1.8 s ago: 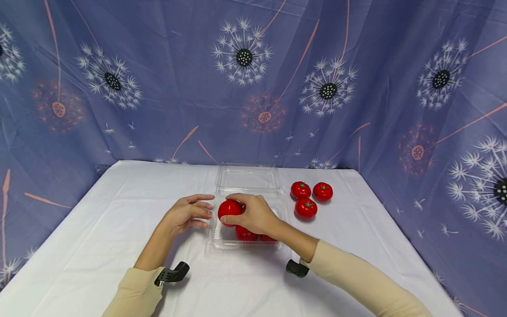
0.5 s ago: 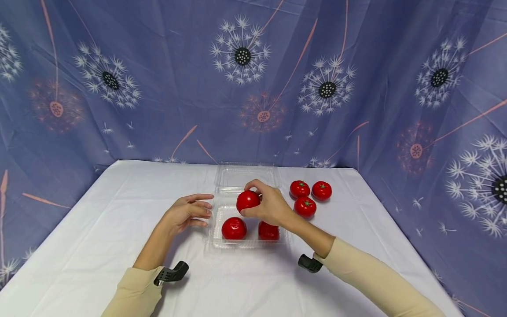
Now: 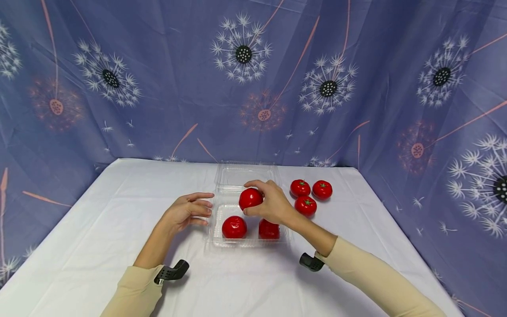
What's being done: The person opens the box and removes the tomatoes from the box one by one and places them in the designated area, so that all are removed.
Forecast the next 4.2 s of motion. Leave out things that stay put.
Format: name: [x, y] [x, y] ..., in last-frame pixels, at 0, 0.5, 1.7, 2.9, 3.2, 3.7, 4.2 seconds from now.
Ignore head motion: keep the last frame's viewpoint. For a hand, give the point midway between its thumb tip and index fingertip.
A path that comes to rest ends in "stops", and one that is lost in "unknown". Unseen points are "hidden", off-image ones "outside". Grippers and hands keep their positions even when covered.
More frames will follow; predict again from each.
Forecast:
red tomato: [251, 200] [252, 199] [255, 201] [258, 200] [259, 199] [260, 196] [267, 196]
right hand: [244, 200] [246, 200] [254, 205] [252, 204] [253, 202] [252, 198] [261, 199]

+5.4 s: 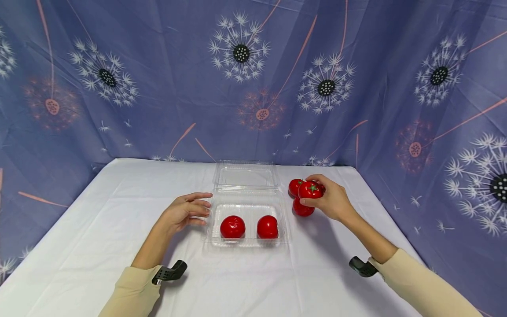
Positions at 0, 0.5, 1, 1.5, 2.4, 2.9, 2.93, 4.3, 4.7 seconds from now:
red tomato: [311, 191] [323, 192] [329, 198] [329, 204] stops
right hand: [306, 191] [321, 191] [326, 196] [326, 202] [326, 203] [326, 203] [326, 203] [321, 191] [304, 189]

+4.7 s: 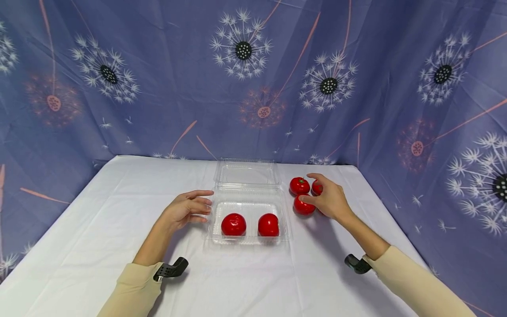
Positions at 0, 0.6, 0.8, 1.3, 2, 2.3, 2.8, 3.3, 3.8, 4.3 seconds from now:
right hand: [306, 187] [284, 189] [276, 191] [256, 198] [233, 209] [227, 210] [223, 216] [222, 222] stops

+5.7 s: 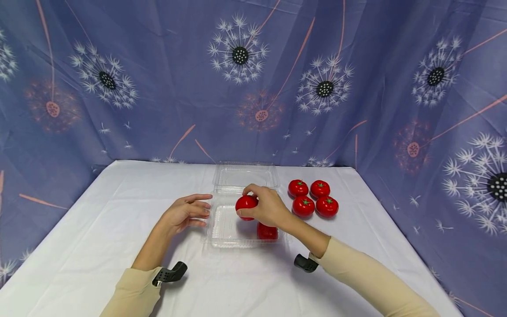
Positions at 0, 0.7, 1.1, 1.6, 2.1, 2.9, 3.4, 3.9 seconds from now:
red tomato: [246, 208] [255, 205] [258, 204] [258, 202] stops
right hand: [240, 207] [249, 204] [252, 205] [252, 201] [255, 200] [255, 200] [258, 202] [259, 203]

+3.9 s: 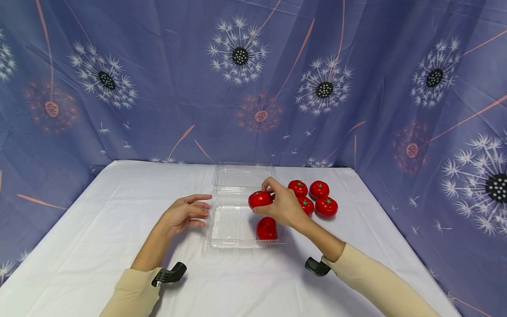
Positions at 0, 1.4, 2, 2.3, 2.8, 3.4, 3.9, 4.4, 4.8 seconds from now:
red tomato: [261, 201] [262, 200] [265, 196] [271, 196] [286, 198] [300, 206] [307, 214] [309, 221] [309, 224]
right hand: [258, 203] [254, 202] [258, 197] [265, 196] [280, 198] [296, 208] [303, 219] [304, 226] [304, 229]

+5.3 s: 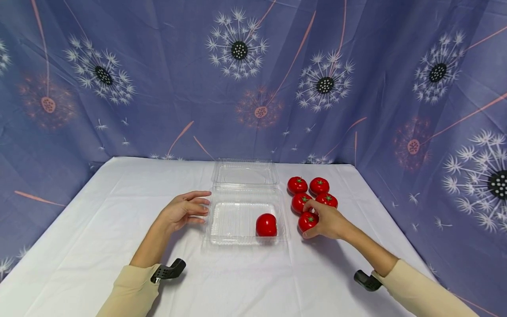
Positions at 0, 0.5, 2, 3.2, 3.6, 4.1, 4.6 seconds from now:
right hand: [304, 227] [305, 227] [282, 207] [272, 226] [267, 226] [263, 224] [262, 224]

